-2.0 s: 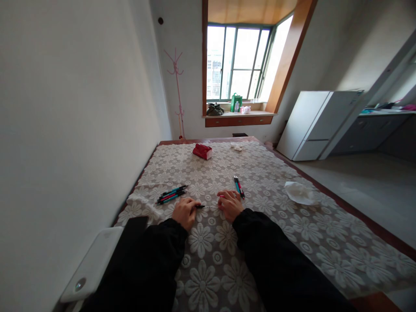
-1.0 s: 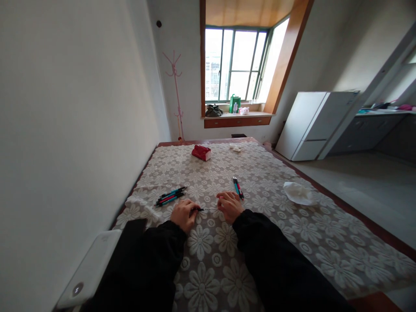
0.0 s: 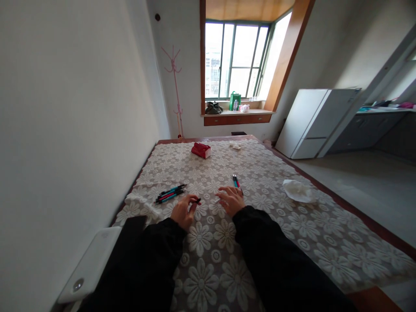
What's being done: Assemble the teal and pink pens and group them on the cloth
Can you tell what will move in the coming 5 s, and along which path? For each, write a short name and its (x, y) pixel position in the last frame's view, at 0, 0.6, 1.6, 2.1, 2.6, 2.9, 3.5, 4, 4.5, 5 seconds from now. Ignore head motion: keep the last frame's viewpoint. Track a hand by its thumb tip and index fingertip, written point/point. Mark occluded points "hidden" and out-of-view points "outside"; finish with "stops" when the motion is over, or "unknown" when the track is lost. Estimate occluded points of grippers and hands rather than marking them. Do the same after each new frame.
black grip section of pink pen: (196, 201) (197, 206) (199, 207) (199, 207) (199, 207) (197, 208) (198, 207) (199, 207) (198, 206) (197, 210)
left hand: (196, 205)/(199, 201) (198, 209)/(203, 205) stops
right hand: (221, 200)/(216, 197) (219, 200)/(218, 201) (217, 201)/(215, 203) (215, 204)/(214, 205) (213, 206)/(212, 205) (216, 204)/(214, 205) (225, 194)/(221, 196) (223, 194)/(221, 194) (219, 195)/(219, 194) (213, 205)/(212, 196)

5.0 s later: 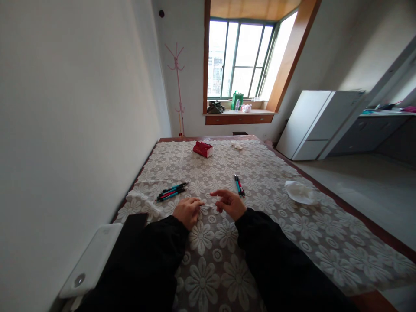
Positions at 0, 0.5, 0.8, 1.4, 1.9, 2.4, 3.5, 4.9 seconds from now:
pink pen (barrel): (227, 196) (229, 196) (229, 196) (229, 196) (229, 196) (229, 196) (226, 196) (212, 213)
left hand: (199, 209)/(206, 204) (212, 214)/(212, 209) (212, 213)/(211, 212) (210, 209)/(209, 210) (211, 208)/(210, 207) (207, 205)/(206, 203) stops
right hand: (215, 204)/(215, 195) (211, 209)/(206, 199) (210, 211)/(205, 201) (211, 212)/(204, 206) (211, 212)/(204, 204) (211, 214)/(205, 197) (223, 197)/(219, 189) (210, 212)/(206, 199)

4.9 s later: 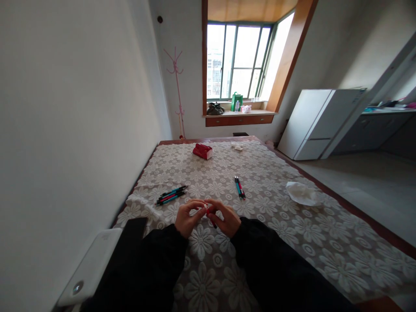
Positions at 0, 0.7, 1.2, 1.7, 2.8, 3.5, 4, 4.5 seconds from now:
pink pen (barrel): (211, 217) (211, 220) (213, 219) (221, 201) (215, 210) stops
left hand: (206, 209)/(207, 209) (206, 209)/(208, 208) (204, 207)/(207, 207) (199, 216)/(202, 214) (204, 213)/(207, 210) stops
right hand: (209, 215)/(205, 202) (209, 216)/(204, 205) (210, 213)/(207, 207) (222, 196)/(221, 191) (214, 211)/(210, 207) (212, 213)/(210, 213) (210, 214)/(208, 211) (212, 214)/(211, 209)

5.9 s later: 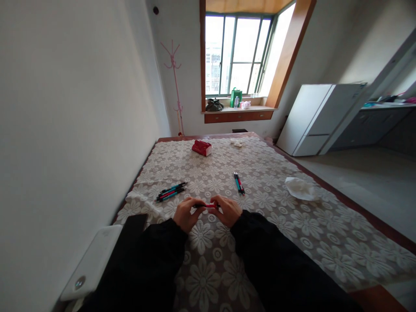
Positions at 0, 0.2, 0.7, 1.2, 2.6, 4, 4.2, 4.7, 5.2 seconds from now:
pink pen (barrel): (212, 205) (211, 206) (211, 205) (212, 203) (215, 201) hidden (189, 192) stops
black grip section of pink pen: (201, 205) (201, 206) (201, 204) (204, 203) (206, 204) hidden (178, 192) stops
teal pen: (238, 184) (238, 184) (238, 184) (238, 184) (238, 184) (223, 195) (218, 198) stops
left hand: (205, 208)/(206, 205) (206, 209)/(206, 206) (205, 207)/(207, 203) (201, 202)/(200, 206) (201, 203)/(200, 214) unknown
right hand: (211, 208)/(211, 205) (213, 205)/(213, 207) (213, 207)/(214, 209) (214, 204)/(215, 207) (217, 202)/(216, 202) (228, 197)/(225, 194) (224, 201)/(223, 199) stops

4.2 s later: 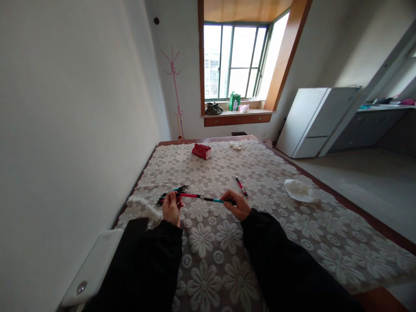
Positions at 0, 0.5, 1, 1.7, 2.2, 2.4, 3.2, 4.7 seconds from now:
pink pen (barrel): (189, 196) (189, 196) (190, 197) (209, 207) (234, 189) (235, 188) (239, 185) hidden
black grip section of pink pen: (178, 196) (178, 196) (179, 196) (200, 204) hidden hidden hidden hidden
teal pen: (218, 201) (218, 200) (217, 200) (211, 203) (236, 184) (232, 187) (230, 186) hidden
left hand: (174, 191)/(176, 194) (174, 191)/(176, 194) (175, 191)/(177, 194) (204, 203)/(201, 204) (194, 205)/(192, 192) (191, 204)/(188, 192) (187, 204)/(185, 196) (187, 204)/(184, 204)
right hand: (224, 204)/(222, 202) (224, 204)/(223, 202) (222, 203)/(222, 203) (216, 208)/(215, 205) (237, 193)/(233, 188) (235, 193)/(231, 190) (229, 199)/(228, 190) (230, 195)/(230, 187)

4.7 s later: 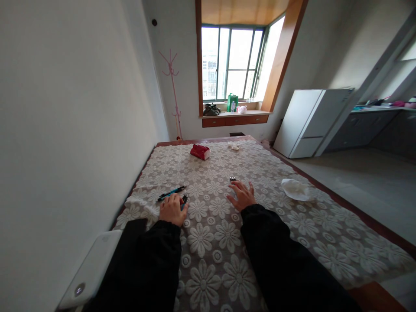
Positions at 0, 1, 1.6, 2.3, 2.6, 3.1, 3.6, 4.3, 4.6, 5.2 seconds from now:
teal pen: (183, 202) (209, 207) (209, 208) (209, 208) (208, 207) (211, 206) (220, 203) hidden hidden hidden
left hand: (186, 203)/(183, 203) (203, 210)/(202, 207) (202, 208)/(201, 210) (200, 207)/(200, 214) (203, 210)/(202, 206) (202, 210)/(202, 209) (196, 206)/(199, 202) (200, 208)/(202, 205) (195, 206)/(199, 202) (199, 212)/(204, 208)
right hand: (229, 194)/(228, 187) (216, 206)/(216, 210) (215, 209)/(214, 207) (216, 208)/(212, 207) (215, 208)/(213, 207) (216, 208)/(213, 207) (223, 204)/(220, 203) (215, 206)/(215, 208) stops

